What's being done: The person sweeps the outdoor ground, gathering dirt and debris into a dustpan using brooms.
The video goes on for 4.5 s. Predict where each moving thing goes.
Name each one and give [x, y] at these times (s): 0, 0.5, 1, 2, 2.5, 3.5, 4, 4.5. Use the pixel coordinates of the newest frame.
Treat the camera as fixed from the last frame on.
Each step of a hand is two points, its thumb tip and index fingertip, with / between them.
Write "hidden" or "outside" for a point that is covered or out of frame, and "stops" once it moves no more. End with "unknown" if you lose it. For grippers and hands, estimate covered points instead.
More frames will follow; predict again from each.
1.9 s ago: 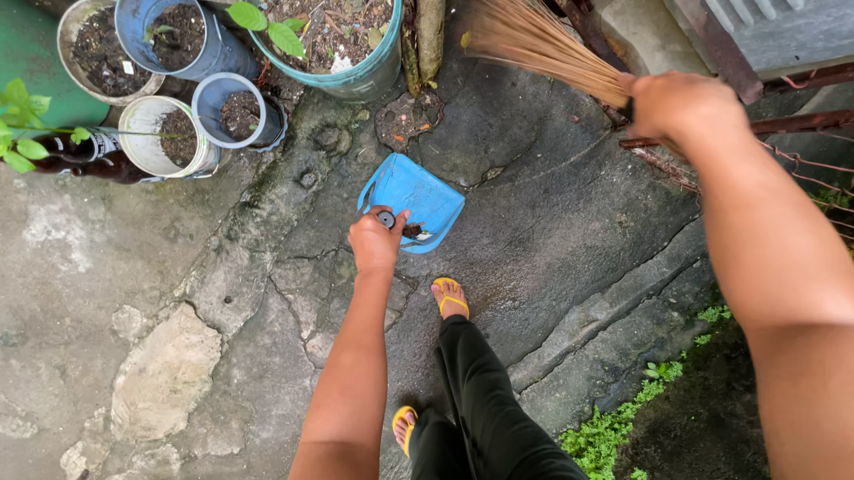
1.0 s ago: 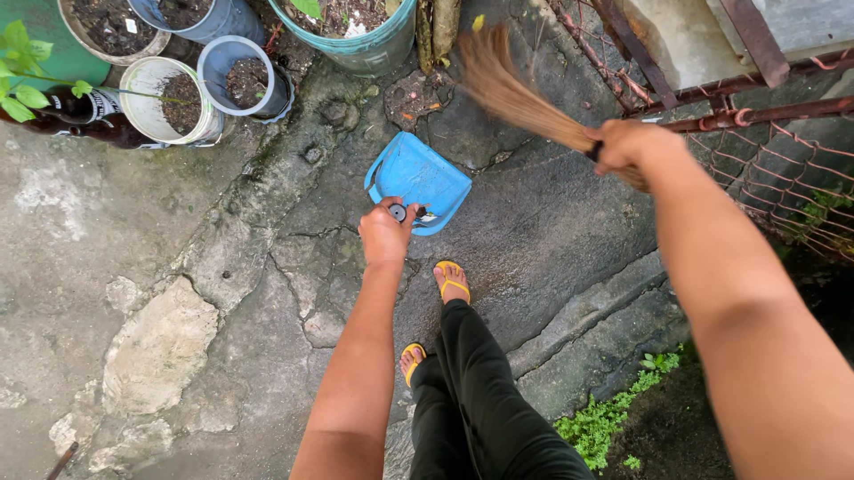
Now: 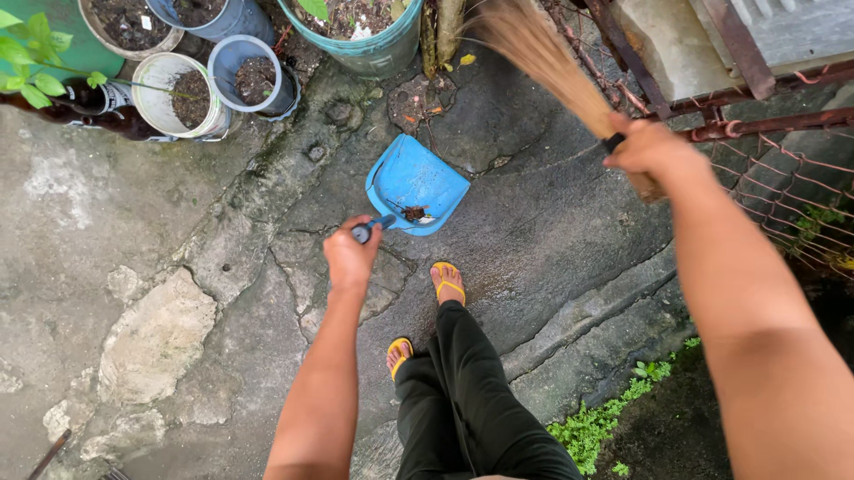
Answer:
blue long-handled dustpan: [415, 185] [380, 203] [378, 204] [372, 200] [372, 203] [367, 206] [353, 216] [309, 254]
brown stick broom: [567, 87] [562, 140] [582, 135] [493, 193] [489, 226] [468, 180] [481, 172] [437, 234]
left hand: [378, 226]/[366, 220] [359, 231]/[346, 225] [366, 228]/[354, 221] [343, 241]/[332, 234] [353, 233]/[342, 225] [358, 238]/[347, 229] [316, 264]/[304, 255] [303, 273]/[291, 266]
right hand: [604, 167]/[611, 124] [627, 219]/[624, 167] [624, 209]/[635, 160] [561, 250]/[541, 207] [525, 288]/[522, 245] [529, 236]/[520, 191] [566, 241]/[544, 183] [504, 286]/[488, 240]

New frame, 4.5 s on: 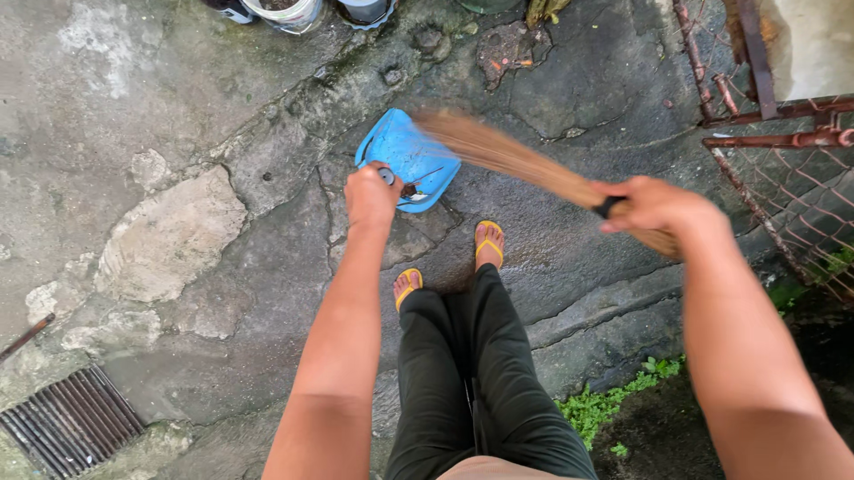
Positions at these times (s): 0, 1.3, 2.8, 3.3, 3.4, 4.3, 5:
blue long-handled dustpan: [407, 160] [368, 205] [488, 234] [612, 163] [621, 150] [631, 112] [630, 121]
brown stick broom: [540, 171] [514, 192] [622, 255] [700, 209] [732, 211] [758, 192] [769, 185]
left hand: [396, 180]/[385, 169] [368, 224]/[357, 208] [443, 260]/[438, 253] [591, 179]/[584, 167] [611, 161]/[604, 147] [637, 130]/[630, 111] [622, 149]/[618, 130]
right hand: [606, 235]/[593, 188] [550, 280]/[562, 232] [639, 355]/[654, 311] [733, 322]/[748, 285] [739, 295]/[756, 268] [802, 283]/[799, 239] [780, 274]/[796, 248]

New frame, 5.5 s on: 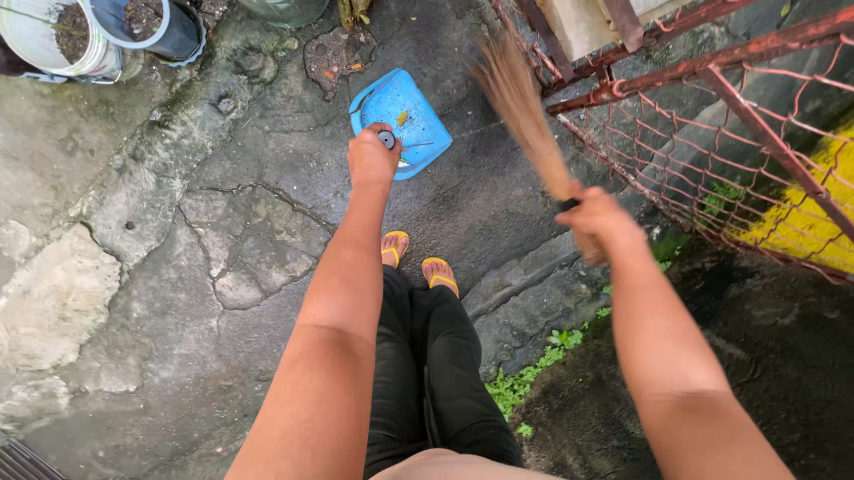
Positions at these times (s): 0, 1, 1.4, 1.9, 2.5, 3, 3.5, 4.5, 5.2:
blue long-handled dustpan: [400, 123] [388, 156] [353, 190] [232, 281] [129, 358] [127, 349] [127, 341] [123, 350] [99, 393]
brown stick broom: [539, 144] [529, 124] [479, 161] [375, 205] [282, 260] [246, 189] [250, 198] [220, 305] [178, 375]
left hand: [399, 143]/[387, 131] [370, 176]/[357, 167] [331, 219]/[318, 209] [218, 337]/[205, 331] [114, 409]/[101, 407] [133, 373]/[118, 370] [133, 368]/[118, 364] [140, 383]/[124, 382] [110, 426]/[95, 428]
right hand: [559, 222]/[574, 187] [596, 201]/[593, 150] [587, 216]/[565, 169] [400, 260]/[406, 245] [324, 303]/[329, 277] [288, 246]/[292, 223] [315, 261]/[315, 216] [281, 334]/[268, 297] [216, 408]/[219, 388]

